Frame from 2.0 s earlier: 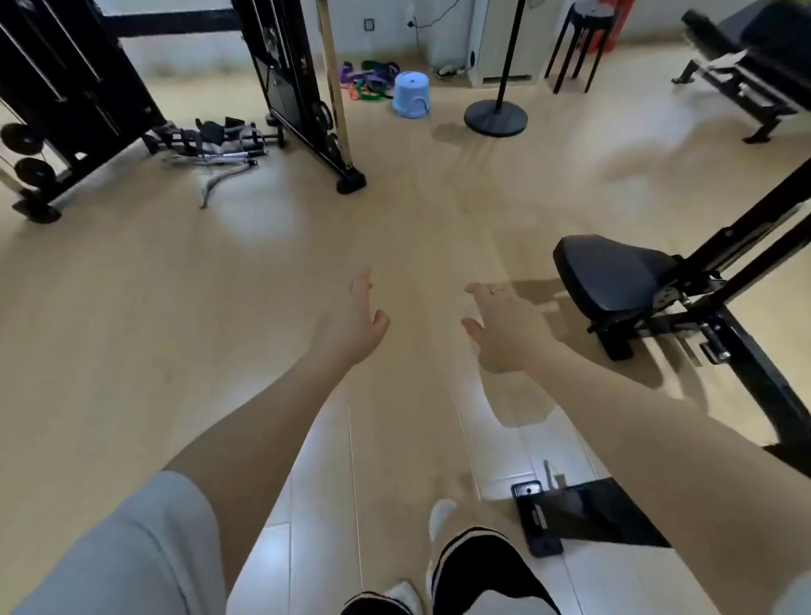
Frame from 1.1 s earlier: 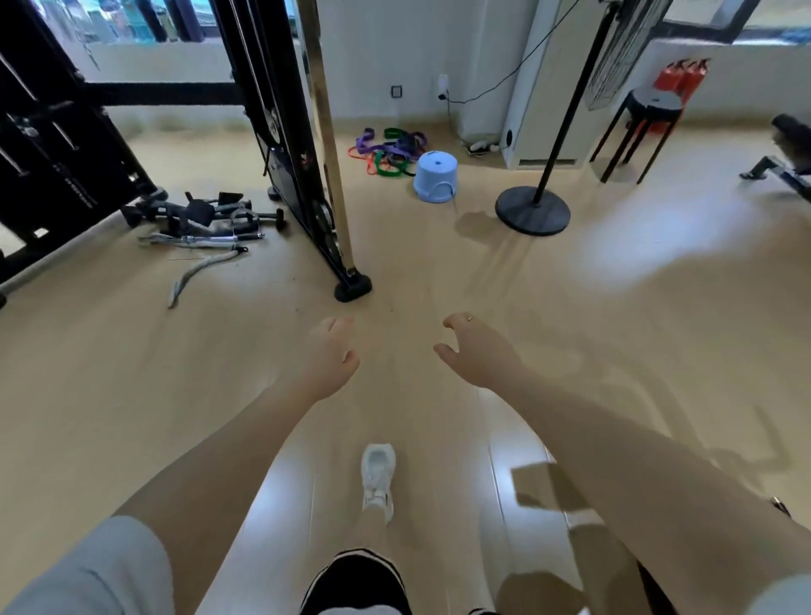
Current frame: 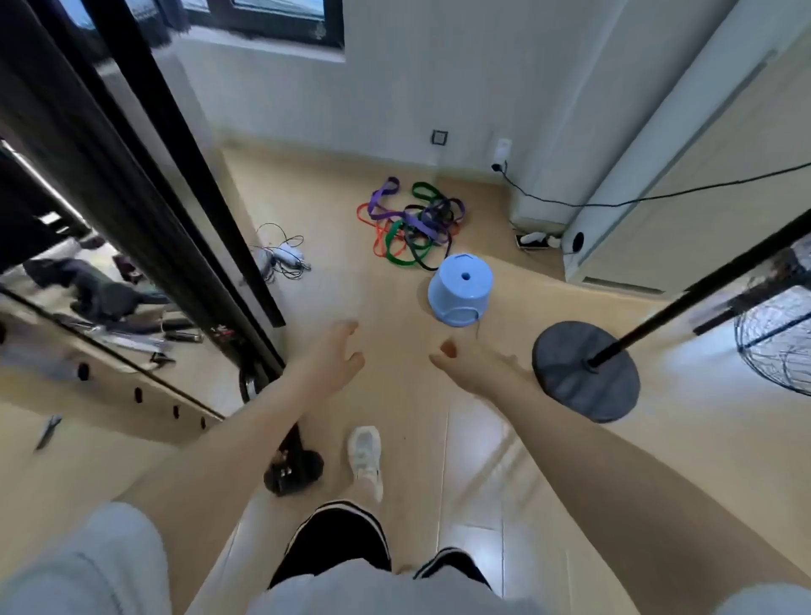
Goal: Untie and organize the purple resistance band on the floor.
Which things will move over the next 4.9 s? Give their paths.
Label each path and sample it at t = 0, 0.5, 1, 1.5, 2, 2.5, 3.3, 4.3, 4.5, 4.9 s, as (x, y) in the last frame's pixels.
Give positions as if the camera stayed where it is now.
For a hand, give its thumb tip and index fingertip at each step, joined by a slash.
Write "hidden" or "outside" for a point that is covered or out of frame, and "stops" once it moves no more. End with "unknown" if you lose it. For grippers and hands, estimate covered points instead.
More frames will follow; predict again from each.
purple resistance band: (405, 218) (405, 218) (405, 218) (405, 218) (405, 218) (405, 223) (398, 200) (384, 200) (382, 204) (396, 223)
left hand: (360, 351)/(353, 319) (371, 172)/(372, 162) (368, 96)/(366, 92) (332, 64)/(333, 65) (362, 101)/(367, 104) (373, 180)/(376, 180) (379, 162)/(376, 158) (375, 178)/(373, 184) (378, 183)/(374, 185) (377, 201)/(385, 203)
right hand: (435, 355)/(456, 360) (446, 189)/(450, 194) (414, 92)/(421, 106) (376, 74)/(378, 77) (387, 112)/(390, 123) (373, 190)/(375, 197) (375, 170)/(383, 167) (382, 182)/(381, 183) (401, 196)/(402, 197) (395, 213)/(398, 208)

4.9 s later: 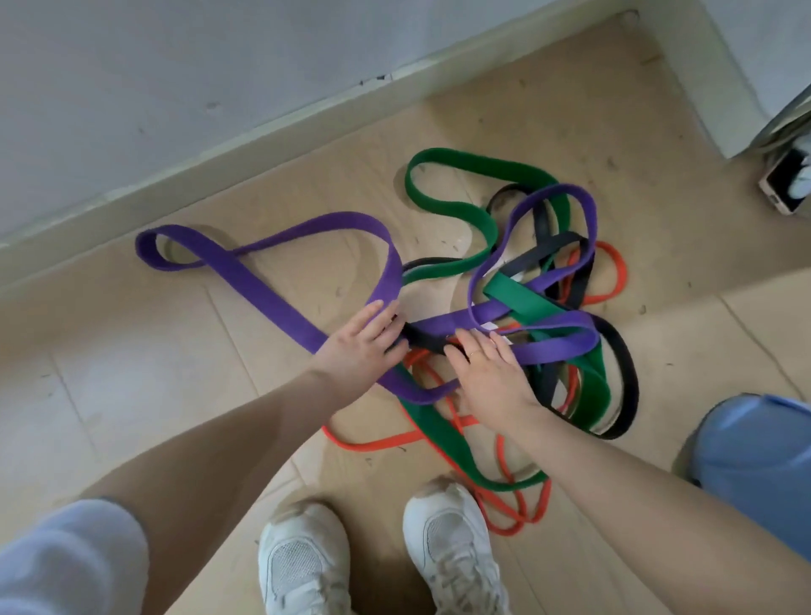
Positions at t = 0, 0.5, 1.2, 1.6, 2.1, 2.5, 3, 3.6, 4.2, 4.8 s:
purple resistance band: (424, 330) (358, 320) (407, 341) (422, 313) (361, 277) (295, 218) (181, 236) (222, 360) (211, 356) (125, 345)
green resistance band: (520, 311) (492, 290) (452, 317) stops
black resistance band: (551, 298) (509, 288) (507, 358) stops
left hand: (367, 359)/(390, 336) (303, 297)/(313, 284) (399, 365)/(408, 320) (442, 327)/(422, 300) (309, 217)/(345, 239) outside/(238, 53) outside outside (165, 387)/(175, 372) outside
right hand: (461, 368)/(446, 333) (463, 336)/(469, 315) (499, 370)/(491, 362) (434, 337)/(448, 313) (377, 279)/(358, 252) (212, 102)/(172, 46) (172, 152)/(152, 179) (115, 382)/(121, 331) (156, 377)/(118, 368) (150, 375)/(120, 293)

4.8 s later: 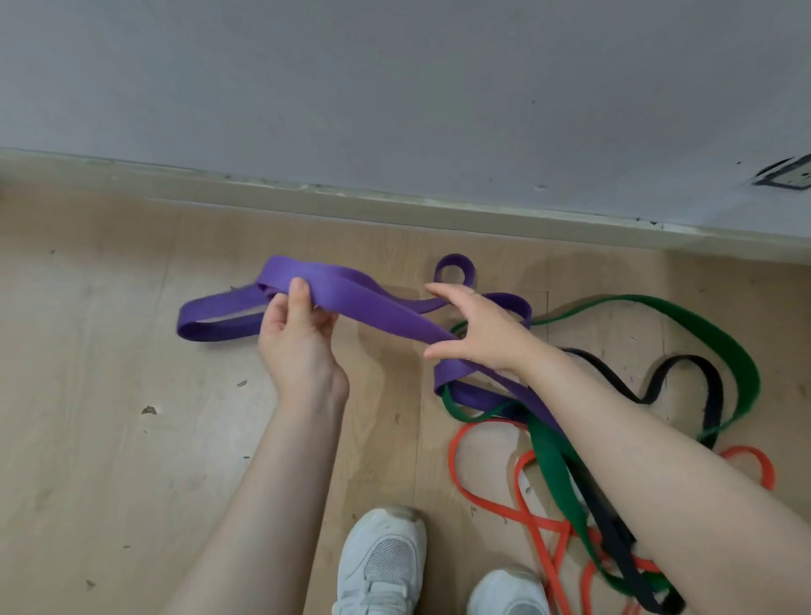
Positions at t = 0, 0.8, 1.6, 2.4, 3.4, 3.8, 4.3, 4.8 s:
purple resistance band: (367, 304) (416, 378) (458, 343) (447, 352) (474, 351) (485, 319) (450, 319) (458, 341)
green resistance band: (570, 425) (570, 425) (577, 459) (609, 475) (578, 412) (567, 419) (563, 425) (567, 430)
black resistance band: (627, 444) (627, 444) (628, 450) (625, 465) (587, 456) (590, 448) (552, 433) (538, 450)
left hand: (302, 280)/(312, 292) (529, 395)/(552, 357) (511, 323)/(522, 334) (581, 407)/(613, 406) (562, 337)/(561, 351) (563, 296)/(567, 312) (512, 314)/(500, 322) (552, 409)/(581, 387)
right hand: (422, 350)/(426, 279) (601, 422)/(596, 424) (643, 505)/(620, 484) (577, 461)/(566, 423) (562, 396)/(567, 396) (581, 422)/(570, 400) (643, 510)/(619, 489) (550, 420)/(577, 398)

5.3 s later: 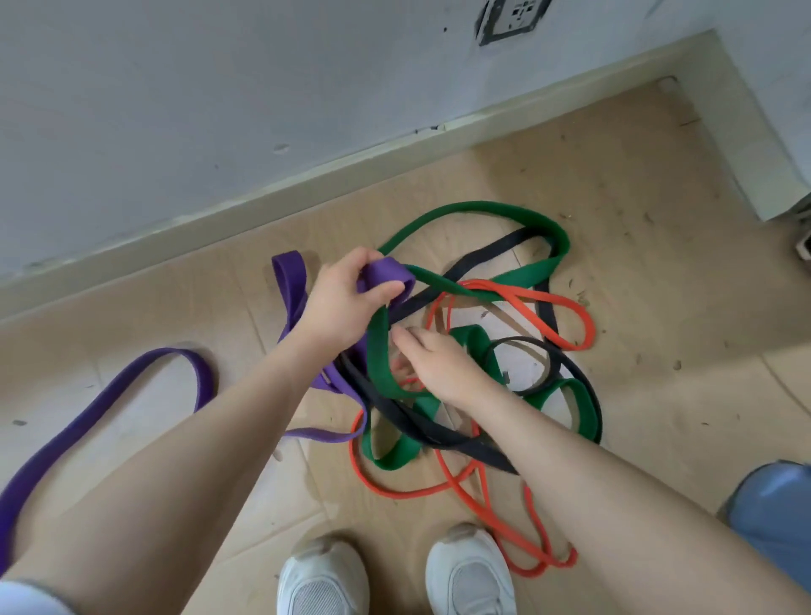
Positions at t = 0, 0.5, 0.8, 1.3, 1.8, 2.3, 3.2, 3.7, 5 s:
purple resistance band: (294, 323) (295, 369) (285, 377) (261, 376) (273, 384) (258, 379) (369, 353) (430, 383) (341, 405)
green resistance band: (463, 336) (429, 336) (430, 379) (432, 358) (468, 374) (463, 370) (499, 329) (522, 297) (476, 311)
left hand: (402, 281)/(391, 270) (330, 347)/(323, 323) (313, 406)/(320, 398) (307, 409)/(311, 399) (351, 394)/(375, 379) (357, 359)/(367, 358) (452, 374)/(462, 324) (572, 393)/(524, 354) (467, 473)/(471, 464)
right hand: (388, 326)/(378, 349) (390, 359)/(374, 341) (351, 333)/(338, 288) (386, 278)/(375, 266) (442, 311)/(413, 283) (447, 338)/(430, 344) (493, 294)/(470, 294) (520, 230)/(545, 260) (484, 384)/(471, 386)

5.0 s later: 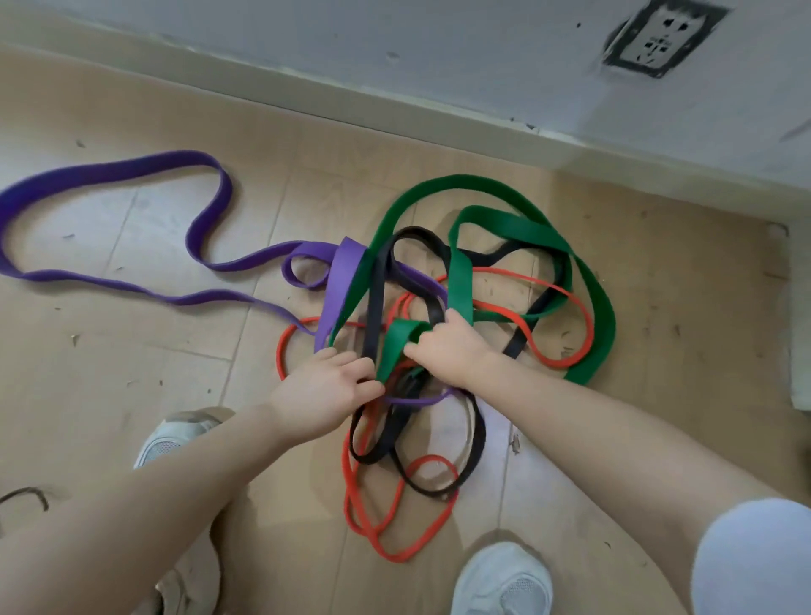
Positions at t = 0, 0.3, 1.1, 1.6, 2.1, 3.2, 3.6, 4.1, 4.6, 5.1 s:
purple resistance band: (298, 266) (293, 268) (315, 298) (339, 262) (376, 244) (372, 306) (371, 248) (367, 313) stops
orange resistance band: (399, 380) (436, 246) (543, 234) (546, 215) (544, 228) (534, 240) (548, 248) (586, 253) (583, 225) (521, 211)
green resistance band: (463, 292) (491, 225) (548, 272) stops
black resistance band: (412, 361) (467, 221) (514, 231) (543, 271) stops
left hand: (357, 395)/(367, 395) (344, 330)/(372, 316) (393, 329)/(408, 325) (422, 275)/(434, 257) (468, 223)/(473, 215) (459, 252)/(481, 213) (491, 248)/(512, 223) (431, 258)/(444, 270) (415, 256)/(426, 262) (428, 257)/(443, 243)
right hand: (426, 350)/(416, 348) (495, 213)/(511, 192) (486, 269)/(457, 246) (533, 282)/(521, 251) (566, 294)/(550, 287) (479, 365)/(466, 365) (498, 272)/(499, 289) (612, 277)/(603, 273) (645, 291)/(634, 282) (528, 257)/(513, 262)

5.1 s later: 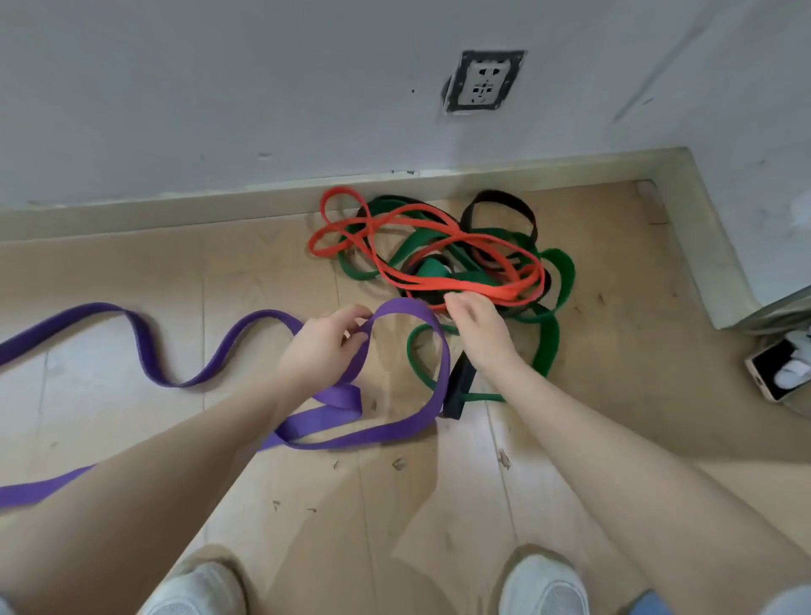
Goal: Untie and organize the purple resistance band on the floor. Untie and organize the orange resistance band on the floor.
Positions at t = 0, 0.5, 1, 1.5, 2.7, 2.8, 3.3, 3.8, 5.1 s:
purple resistance band: (323, 403) (287, 398) (263, 338) (244, 346) (107, 325) stops
orange resistance band: (424, 251) (424, 251) (424, 251) (424, 251) (424, 251) (415, 251) (442, 311) (423, 302) (307, 358)
left hand: (359, 327)/(369, 308) (435, 389)/(416, 335) (381, 307)/(338, 255) (297, 313)/(279, 298) (301, 305)/(307, 260) (320, 303)/(329, 259) (412, 359)/(421, 346) (406, 336)/(434, 277) (288, 333)/(323, 335)
right hand: (448, 296)/(438, 301) (440, 291)/(452, 273) (417, 215)/(417, 206) (353, 152)/(340, 155) (396, 263)/(417, 222) (412, 280)/(436, 251) (445, 365)/(437, 371) (416, 342)/(394, 328) (331, 296)/(320, 297)

